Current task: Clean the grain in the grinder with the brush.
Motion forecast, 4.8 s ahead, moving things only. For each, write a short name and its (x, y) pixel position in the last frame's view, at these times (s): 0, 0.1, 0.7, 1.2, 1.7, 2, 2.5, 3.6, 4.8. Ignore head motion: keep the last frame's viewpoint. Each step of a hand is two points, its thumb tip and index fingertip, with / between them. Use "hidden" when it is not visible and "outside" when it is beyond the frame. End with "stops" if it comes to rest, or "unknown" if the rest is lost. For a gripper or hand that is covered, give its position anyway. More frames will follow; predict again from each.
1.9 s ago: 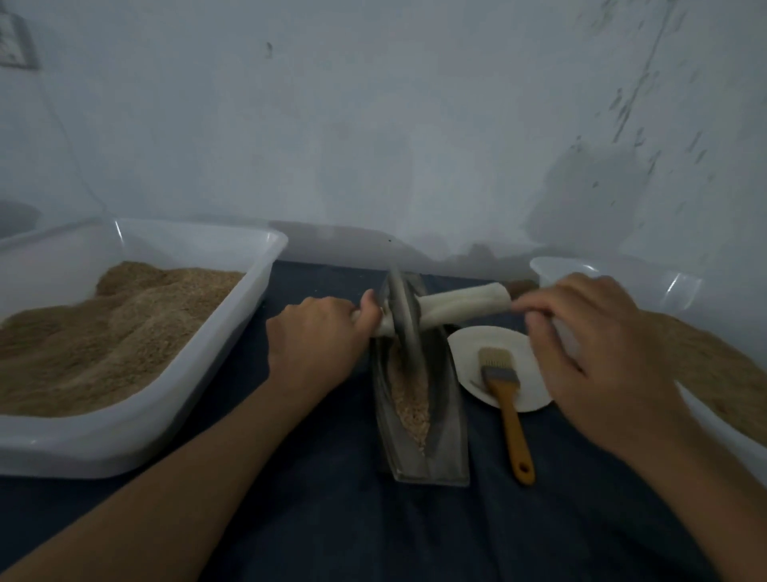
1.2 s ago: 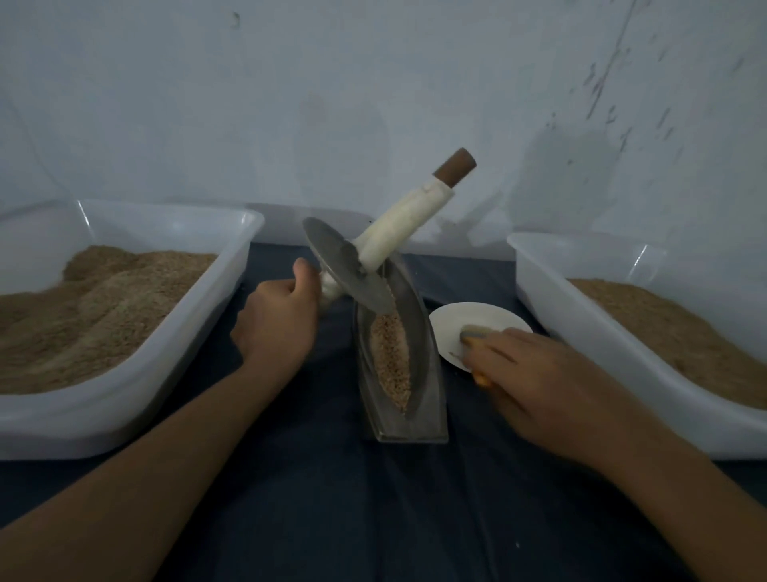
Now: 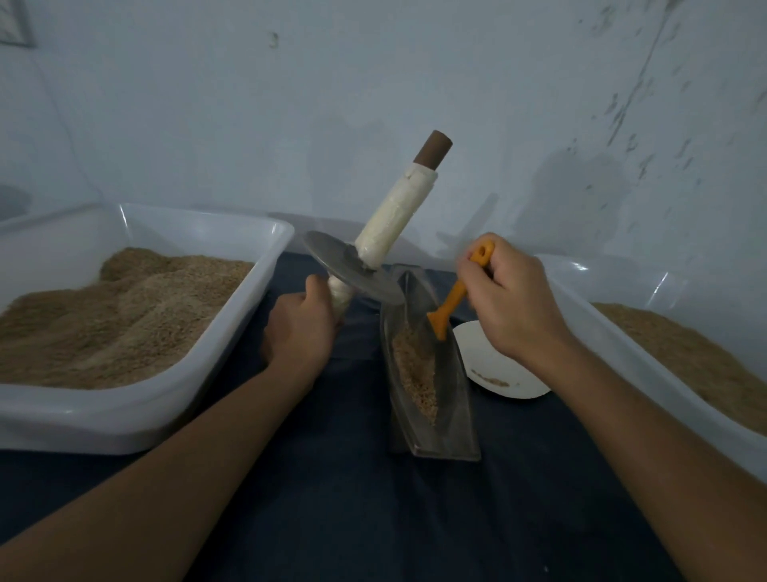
metal grinding wheel with white-wrapped handle: (354, 268) (355, 268) (361, 272) (362, 273) (371, 280) (369, 277) (372, 282) (375, 284) (394, 291)
orange-handled brush: (446, 307) (451, 292) (435, 315) (493, 306) (455, 323) (465, 310) (457, 310) (465, 320) (557, 298)
left hand: (316, 276)/(341, 310) (316, 275)/(342, 311) (318, 276)/(342, 317) (321, 276)/(342, 318) (328, 282)/(340, 324) (326, 281)/(341, 319) (328, 282)/(341, 322) (332, 283)/(341, 326) (351, 272)/(342, 326)
right hand: (466, 258)/(472, 280) (476, 237)/(481, 259) (449, 268)/(456, 290) (510, 207)/(517, 243) (462, 241)/(474, 270) (484, 223)/(491, 258) (459, 233)/(473, 266) (464, 248)/(470, 281) (571, 284)/(554, 291)

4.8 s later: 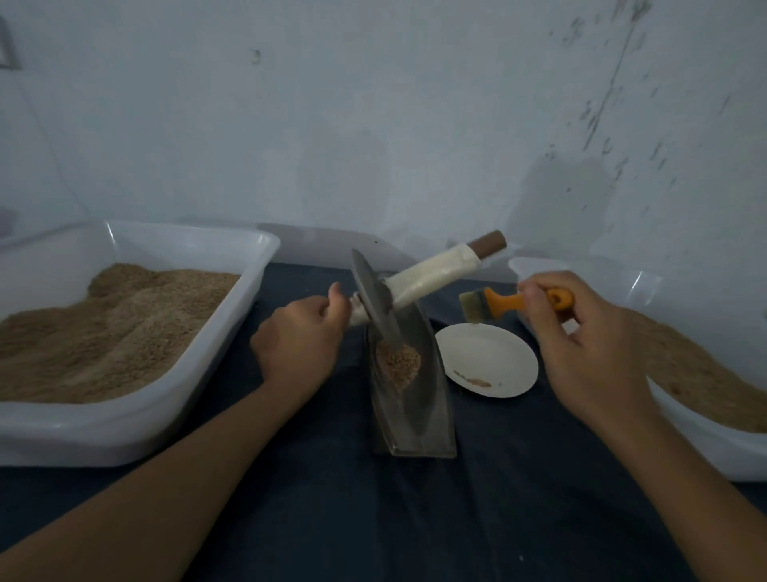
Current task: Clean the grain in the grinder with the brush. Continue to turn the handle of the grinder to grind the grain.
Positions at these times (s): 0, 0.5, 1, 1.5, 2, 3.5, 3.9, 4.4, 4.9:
metal grinding wheel with white-wrapped handle: (376, 299) (400, 326) (404, 328) (397, 314) (410, 338) (401, 309) (408, 340) (398, 307) (406, 338)
orange-handled brush: (513, 302) (500, 391) (499, 402) stops
left hand: (334, 281)/(328, 334) (365, 299)/(333, 341) (366, 301)/(333, 342) (338, 301)/(335, 309) (370, 320)/(351, 334) (366, 274)/(344, 297) (348, 325)/(335, 349) (362, 284)/(341, 297) (364, 319)/(347, 335)
right hand: (537, 287)/(523, 294) (505, 437)/(481, 409) (504, 341)/(483, 348) (434, 286)/(455, 303) (463, 315)/(474, 354) (446, 298)/(452, 309) (466, 315)/(473, 355) (436, 287)/(448, 306) (465, 320)/(475, 351)

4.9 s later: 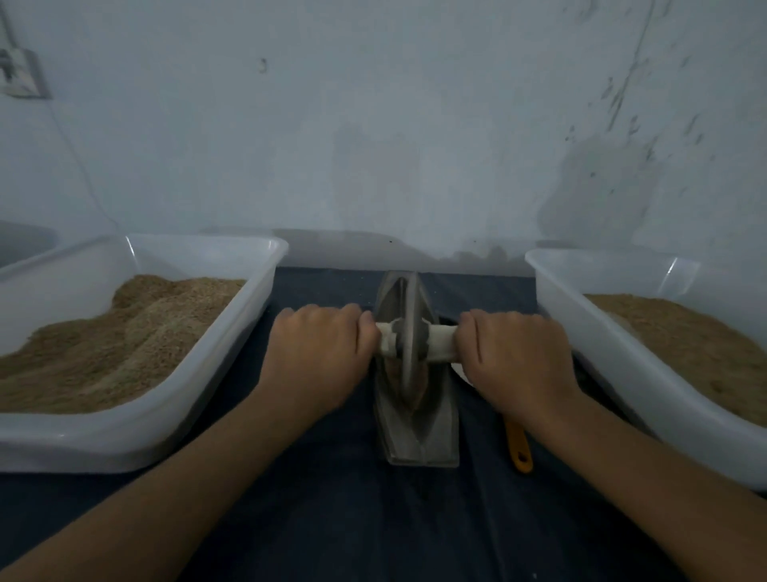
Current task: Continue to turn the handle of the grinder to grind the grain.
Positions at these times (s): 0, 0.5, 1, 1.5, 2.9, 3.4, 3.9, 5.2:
metal grinding wheel with white-wrapped handle: (411, 340) (409, 307) (413, 344) (403, 301) (408, 342) (409, 310) (412, 344) (416, 343)
left hand: (366, 321)/(350, 338) (366, 279)/(349, 293) (357, 321)/(344, 351) (363, 286)/(352, 288) (357, 328)/(342, 349) (352, 292)/(350, 297) (356, 320)/(345, 347) (362, 315)/(347, 342)
right hand: (472, 318)/(485, 351) (454, 289)/(464, 301) (475, 320)/(488, 355) (447, 288)/(455, 287) (464, 314)/(478, 345) (454, 289)/(471, 302) (472, 315)/(483, 350) (478, 320)/(490, 358)

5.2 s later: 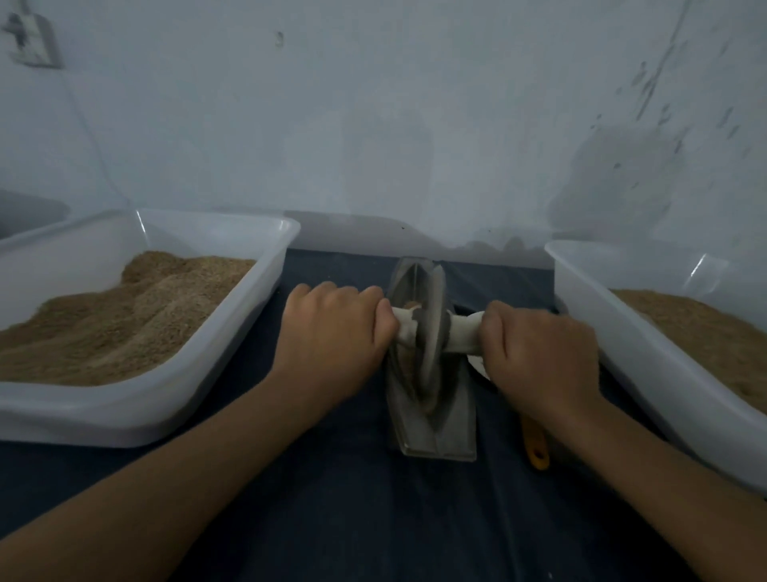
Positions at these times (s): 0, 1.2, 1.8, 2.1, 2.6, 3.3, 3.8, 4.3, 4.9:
metal grinding wheel with white-wrapped handle: (431, 330) (423, 308) (437, 339) (425, 317) (428, 323) (423, 291) (420, 337) (422, 293) (425, 329)
left hand: (376, 298)/(359, 325) (356, 299)/(358, 309) (376, 310)/(363, 330) (368, 300)/(357, 316) (373, 305)/(357, 323) (376, 257)/(357, 275) (364, 324)/(353, 346) (377, 262)/(365, 273) (372, 310)/(365, 334)
right hand: (498, 309)/(508, 348) (475, 286)/(493, 311) (510, 324)/(515, 360) (489, 295)/(496, 332) (486, 299)/(496, 335) (467, 272)/(480, 288) (488, 303)/(500, 337) (475, 277)/(482, 293) (487, 303)/(489, 340)

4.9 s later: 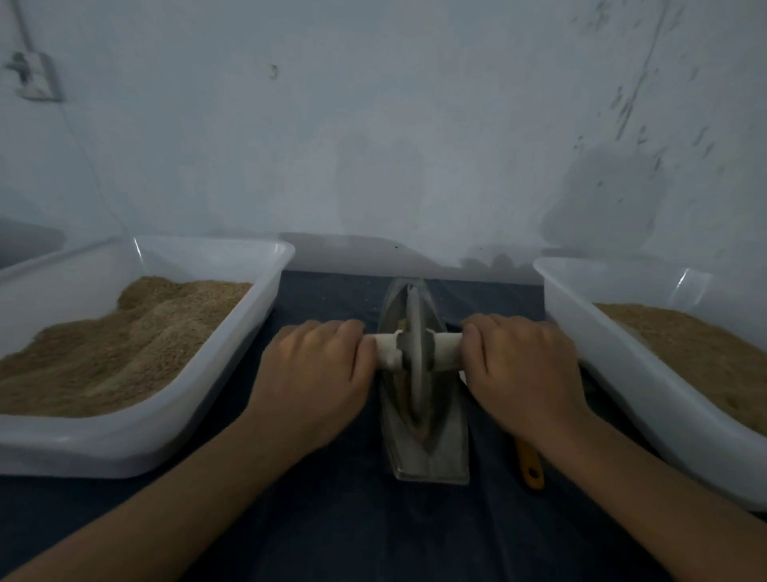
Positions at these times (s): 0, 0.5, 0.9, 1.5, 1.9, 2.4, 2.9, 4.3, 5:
metal grinding wheel with white-wrapped handle: (417, 350) (420, 327) (419, 341) (417, 337) (417, 323) (414, 331) (413, 328) (414, 322) (411, 308)
left hand: (364, 333)/(359, 356) (372, 301)/(361, 303) (373, 318)/(366, 306) (371, 320)/(359, 300) (376, 304)/(360, 324) (372, 311)/(370, 297) (381, 309)/(362, 336) (364, 306)/(356, 321) (372, 283)/(358, 298)
right hand: (477, 323)/(480, 359) (472, 306)/(478, 337) (476, 317)/(480, 356) (472, 312)/(477, 346) (467, 306)/(479, 331) (473, 303)/(473, 335) (470, 304)/(476, 336) (470, 297)/(468, 320) (463, 280)/(462, 301)

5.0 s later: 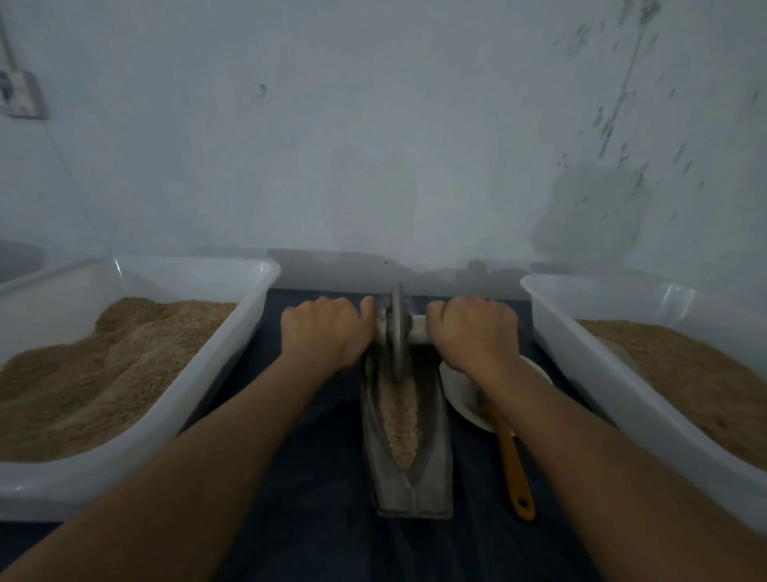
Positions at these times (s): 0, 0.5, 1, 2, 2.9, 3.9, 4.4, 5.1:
metal grinding wheel with white-wrapped handle: (398, 329) (404, 371) (391, 326) (401, 330) (400, 341) (404, 340) (397, 361) (396, 330)
left hand: (359, 304)/(345, 319) (357, 352)/(352, 331) (350, 317)/(339, 322) (351, 310)/(345, 325) (348, 331)/(339, 343) (346, 328)/(339, 342) (347, 349)/(343, 356) (347, 316)/(341, 328)
right hand: (450, 300)/(450, 321) (463, 350)/(461, 342) (439, 290)/(451, 326) (453, 314)/(450, 321) (462, 322)/(458, 347) (454, 329)/(459, 347) (455, 336)/(455, 354) (442, 296)/(454, 333)

